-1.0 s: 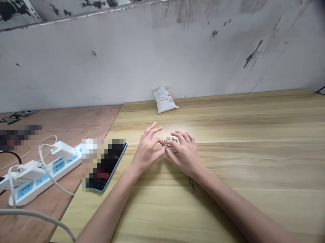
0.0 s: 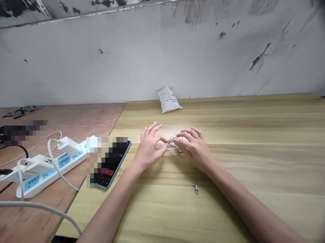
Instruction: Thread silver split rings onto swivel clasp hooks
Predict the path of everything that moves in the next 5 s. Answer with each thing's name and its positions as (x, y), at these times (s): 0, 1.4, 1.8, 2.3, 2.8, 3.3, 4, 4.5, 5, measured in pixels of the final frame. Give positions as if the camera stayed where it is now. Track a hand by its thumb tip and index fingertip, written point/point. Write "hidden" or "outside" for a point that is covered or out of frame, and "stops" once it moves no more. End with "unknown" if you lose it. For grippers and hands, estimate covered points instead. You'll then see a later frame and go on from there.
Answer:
silver swivel clasp: (196, 186) (196, 186) (196, 186) (196, 186) (179, 160) (174, 157) (174, 157) hidden hidden
silver split ring: (169, 144) (170, 145) (169, 146) hidden hidden hidden (172, 158) (174, 171) (176, 188)
left hand: (167, 145)/(167, 146) (170, 146)/(171, 149) (169, 148)/(169, 151) (155, 161)/(153, 160) (161, 153)/(163, 155) (164, 151)/(169, 153) (171, 158)/(169, 161) (166, 156)/(170, 157) (169, 163)/(170, 163)
right hand: (177, 142)/(172, 142) (173, 148)/(171, 147) (175, 146)/(174, 151) (188, 177)/(192, 175) (183, 166)/(182, 164) (176, 158)/(177, 156) (177, 155)/(180, 159) (179, 157)/(180, 160) (182, 156)/(182, 159)

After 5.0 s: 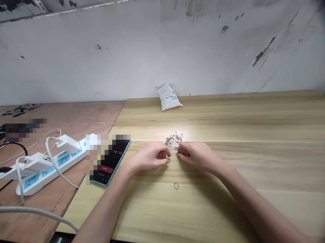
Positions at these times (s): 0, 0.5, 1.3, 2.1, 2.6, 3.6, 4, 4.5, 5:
silver split ring: (176, 186) (177, 186) (171, 145) (168, 143) (172, 141) stops
left hand: (168, 161)/(170, 161) (173, 183)/(175, 186) (171, 147)/(172, 148) (169, 143)/(168, 146) (171, 142)/(173, 142) (171, 142)/(171, 141) (170, 143)/(170, 143) (169, 143)/(169, 146) (172, 144)/(172, 144)
right hand: (182, 154)/(182, 157) (185, 158)/(183, 159) (176, 144)/(175, 146) (174, 146)/(171, 146) (177, 141)/(174, 142) (177, 139)/(175, 141) (176, 139)/(175, 141) (173, 145)/(170, 146) (175, 139)/(174, 142)

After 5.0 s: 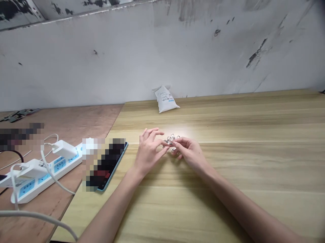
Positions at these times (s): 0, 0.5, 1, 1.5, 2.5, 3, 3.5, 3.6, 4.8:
silver swivel clasp: (170, 144) (169, 144) (167, 144) (168, 145) (167, 146) (167, 147) (167, 145) (167, 147) (173, 161)
left hand: (168, 146)/(168, 147) (167, 146)/(170, 147) (163, 143)/(165, 144) (166, 144)/(169, 146) (164, 150)/(167, 152) (164, 149)/(166, 150) (164, 145)/(165, 147) (163, 145)/(164, 147) (161, 146)/(161, 149)
right hand: (171, 141)/(171, 144) (172, 141)/(171, 143) (170, 147)/(168, 145) (169, 148)/(169, 148) (173, 148)/(168, 151) (170, 150)/(166, 151) (170, 148)/(168, 148) (170, 149)/(166, 150) (172, 150)/(180, 160)

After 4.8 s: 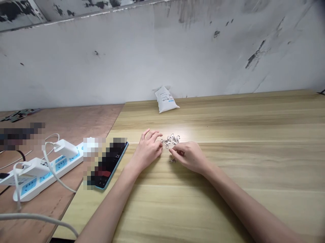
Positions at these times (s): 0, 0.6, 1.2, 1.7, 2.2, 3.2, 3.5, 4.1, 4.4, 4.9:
silver swivel clasp with ring: (169, 147) (169, 142) (172, 144) (168, 144) (167, 142) (168, 156) (173, 162) stops
silver swivel clasp with ring: hidden hidden hidden hidden hidden hidden (166, 143) (169, 141) (170, 143) (173, 146)
left hand: (160, 145)/(161, 148) (169, 142)/(171, 146) (168, 145)/(172, 147) (164, 141)/(166, 142) (162, 140)/(164, 142) (155, 148)/(155, 150) (161, 146)/(162, 145) (169, 142)/(170, 146) (170, 141)/(170, 147) (170, 146)/(175, 147)
right hand: (172, 149)/(179, 159) (170, 146)/(168, 148) (172, 144)/(176, 152) (172, 147)/(171, 151) (172, 145)/(173, 153) (173, 156)/(169, 160) (178, 158)/(174, 164) (171, 149)/(167, 145) (171, 145)/(171, 151) (174, 146)/(182, 155)

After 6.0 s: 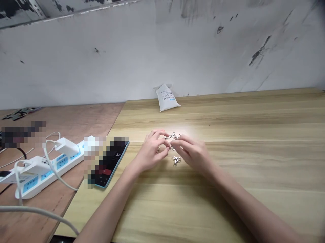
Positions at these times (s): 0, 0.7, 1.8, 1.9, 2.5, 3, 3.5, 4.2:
silver swivel clasp with ring: (170, 144) (173, 166) (175, 169) stops
silver swivel clasp: hidden (166, 138) (171, 141) (172, 142) (170, 144) stops
left hand: (167, 148)/(170, 150) (160, 143)/(162, 140) (168, 141)/(168, 145) (168, 141)/(169, 145) (168, 143)/(170, 144) (168, 143)/(171, 145) (168, 146)/(171, 146) (165, 144)/(167, 146)
right hand: (176, 143)/(170, 145) (176, 160)/(175, 163) (175, 139)/(173, 147) (175, 139)/(174, 148) (170, 146)/(168, 151) (171, 145)/(169, 151) (173, 144)/(171, 147) (174, 145)/(169, 145)

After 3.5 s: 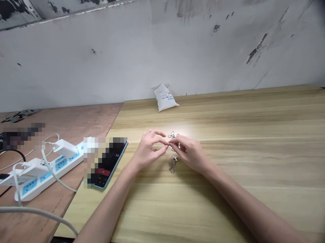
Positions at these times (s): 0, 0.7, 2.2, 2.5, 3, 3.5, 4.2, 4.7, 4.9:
silver swivel clasp: (169, 143) (168, 144) (166, 153) (165, 163) (162, 177) stops
silver swivel clasp with ring: hidden hidden hidden (172, 136) (171, 137) (165, 142) (164, 143) (166, 145) (168, 144)
left hand: (167, 146)/(169, 146) (164, 144)/(165, 146) (162, 146)/(162, 148) (157, 149)/(156, 150) (157, 149)/(159, 149) (163, 146)/(165, 145) (163, 145)/(163, 145) (163, 145)/(164, 146) (167, 145)/(167, 145)
right hand: (171, 144)/(169, 146) (172, 145)/(167, 145) (169, 156)/(166, 159) (167, 161)/(169, 165) (171, 144)/(169, 138) (170, 150)/(163, 147) (171, 153)/(161, 150) (171, 145)/(166, 137) (169, 144)/(165, 145)

